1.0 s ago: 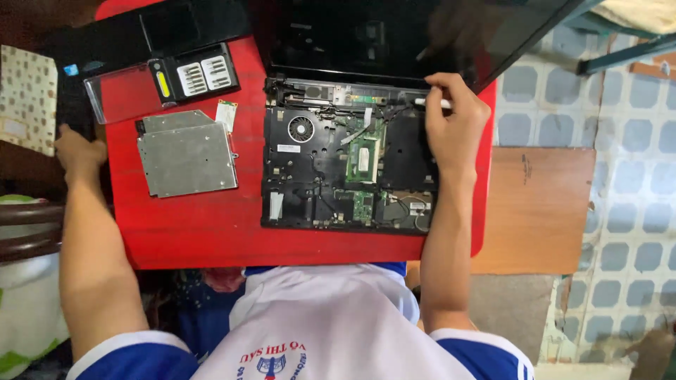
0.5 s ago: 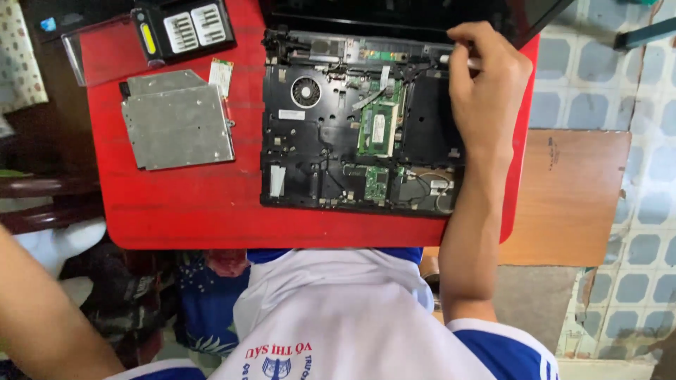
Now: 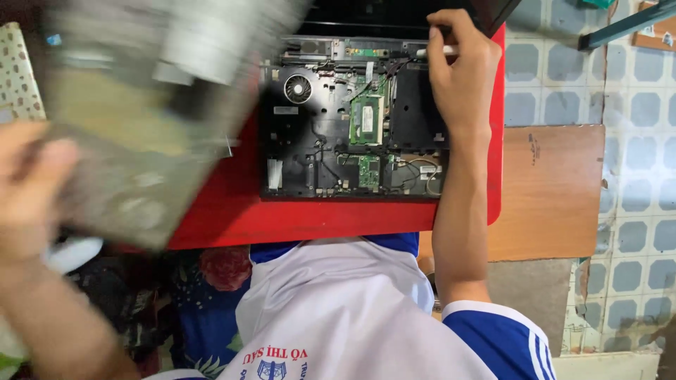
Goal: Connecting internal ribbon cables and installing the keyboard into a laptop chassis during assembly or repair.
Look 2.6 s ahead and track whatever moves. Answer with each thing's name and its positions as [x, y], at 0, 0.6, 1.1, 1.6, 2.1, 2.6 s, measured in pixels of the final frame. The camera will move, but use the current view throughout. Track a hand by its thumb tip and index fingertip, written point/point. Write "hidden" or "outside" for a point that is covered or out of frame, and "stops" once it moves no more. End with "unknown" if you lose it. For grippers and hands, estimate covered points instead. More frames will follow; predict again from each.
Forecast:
laptop keyboard with silver metal back: [158, 90] [321, 81] [334, 68] [337, 63] [331, 49] [336, 56]
left hand: [66, 152]/[62, 135] [297, 42]/[269, 48] unknown
right hand: [437, 30]/[429, 23] [431, 17]/[429, 21] [397, 31]/[396, 28] [387, 45]/[386, 43] stops

